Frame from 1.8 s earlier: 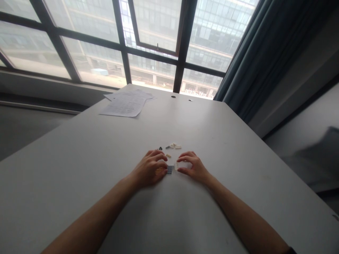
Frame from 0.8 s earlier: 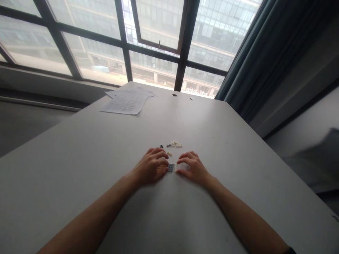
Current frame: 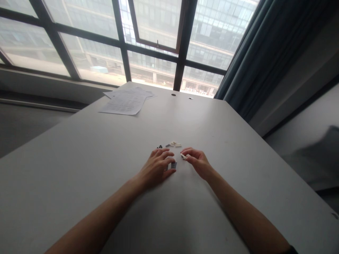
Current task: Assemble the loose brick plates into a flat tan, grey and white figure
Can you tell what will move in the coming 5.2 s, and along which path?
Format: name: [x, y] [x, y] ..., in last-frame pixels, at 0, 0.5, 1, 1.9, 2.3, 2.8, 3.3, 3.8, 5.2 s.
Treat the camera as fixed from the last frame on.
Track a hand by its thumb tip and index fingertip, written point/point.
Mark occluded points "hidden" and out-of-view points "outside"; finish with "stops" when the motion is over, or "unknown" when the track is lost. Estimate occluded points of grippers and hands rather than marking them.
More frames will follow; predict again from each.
grey brick plate: [174, 166] [173, 154] [179, 155] [181, 159] [181, 159] [181, 160] [181, 160] [181, 160] [171, 167]
white brick plate: [183, 156] [186, 155] [188, 159] [188, 159] [188, 160] [187, 161] [187, 161] [187, 161] [179, 168]
left hand: [174, 169]/[176, 163] [170, 154]/[176, 154] [179, 162]/[180, 149] [182, 167]/[185, 153] [182, 167]/[185, 153] [180, 166]/[185, 155] [180, 166]/[185, 154] [180, 165]/[184, 155] [173, 171]/[174, 165]
right hand: [186, 158]/[183, 155] [189, 155]/[184, 154] [187, 165]/[190, 152] [189, 167]/[191, 153] [189, 166]/[191, 153] [189, 166]/[190, 154] [189, 166]/[190, 155] [188, 166]/[189, 156] [178, 172]/[178, 166]

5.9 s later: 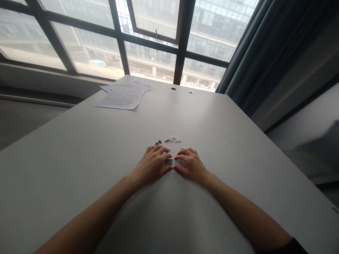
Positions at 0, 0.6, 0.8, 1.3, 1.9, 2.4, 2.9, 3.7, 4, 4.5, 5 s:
left hand: [170, 167]/[172, 159] [167, 166]/[168, 160] [168, 167]/[170, 158] [170, 166]/[172, 161] [172, 164]/[174, 158] [172, 164]/[174, 158] [171, 165]/[174, 159] [155, 160]/[153, 153] [152, 161]/[153, 160] [147, 156]/[151, 155] [148, 150]/[152, 148]

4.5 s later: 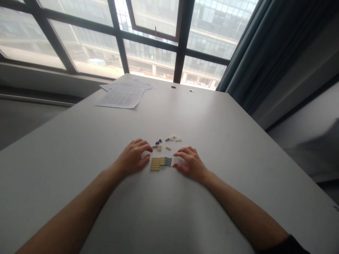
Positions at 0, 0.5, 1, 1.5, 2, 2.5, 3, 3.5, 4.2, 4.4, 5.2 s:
left hand: [148, 155]/[151, 154] [148, 149]/[152, 147] [152, 154]/[153, 150] [157, 174]/[159, 156] [157, 171]/[160, 158] [151, 170]/[155, 158] [153, 170]/[155, 158] [158, 170]/[160, 157] [160, 172]/[163, 152] [159, 173]/[162, 151] [158, 168]/[160, 154]
right hand: [175, 164]/[174, 155] [176, 149]/[169, 145] [171, 150]/[169, 149] [174, 154]/[172, 150] stops

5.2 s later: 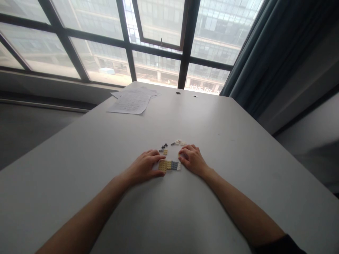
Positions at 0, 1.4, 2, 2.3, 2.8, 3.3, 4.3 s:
small square tan plate: [165, 152] [149, 162] [156, 163] stops
narrow white plate: hidden [183, 144] [183, 144] [183, 144] [183, 144] [183, 144] [178, 160]
left hand: [165, 172]/[167, 158] [149, 164]/[151, 161] [155, 164]/[156, 161] [156, 164]/[157, 161] [156, 164]/[157, 160] [154, 154]/[154, 147] [175, 160]/[177, 157]
right hand: [180, 158]/[179, 155] [155, 164]/[157, 160] [185, 163]/[183, 158] [181, 168]/[179, 161] [179, 169]/[178, 162] [192, 148]/[192, 143] [178, 163]/[180, 160]

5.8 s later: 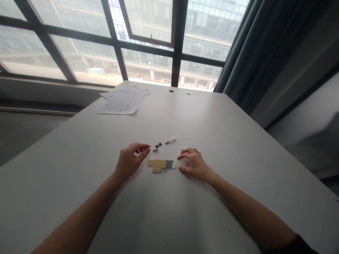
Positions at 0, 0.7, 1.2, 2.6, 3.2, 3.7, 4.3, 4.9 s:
small white plate: hidden hidden hidden [193, 154] [197, 149] [200, 144] [183, 174] [181, 175]
small white plate: hidden hidden hidden [186, 154] [185, 143] [183, 134] [180, 176] [178, 175]
left hand: [150, 150]/[150, 148] [149, 165]/[151, 160] [151, 166]/[151, 163] [171, 161]/[171, 154] [186, 154]/[186, 150] [184, 136]/[186, 136] [180, 179]/[181, 176] [176, 182]/[176, 184]
right hand: [180, 169]/[178, 160] [179, 169]/[177, 161] [179, 169]/[177, 161] [195, 156]/[193, 152] [199, 151]/[197, 147] [203, 146]/[198, 144] [186, 176]/[182, 170] [185, 179]/[182, 181]

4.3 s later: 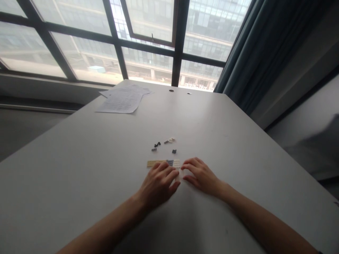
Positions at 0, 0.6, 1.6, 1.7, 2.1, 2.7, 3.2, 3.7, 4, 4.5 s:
small dark grey brick: [174, 151] [174, 151] [174, 151] [174, 151] [173, 151] [172, 149] [166, 153] stops
left hand: [179, 179]/[180, 176] [174, 182]/[175, 184] [162, 163]/[164, 161] [153, 153]/[154, 150] [149, 152]/[151, 149] [165, 156]/[165, 150] [166, 154]/[165, 152] [166, 156]/[166, 154] stops
right hand: [185, 176]/[181, 170] [184, 179]/[181, 180] [186, 170]/[182, 165] [186, 163]/[182, 157] [178, 152]/[173, 152] [174, 149]/[175, 149] [167, 155]/[168, 155] [167, 156]/[165, 157] [167, 158]/[167, 157] [170, 156]/[168, 153]

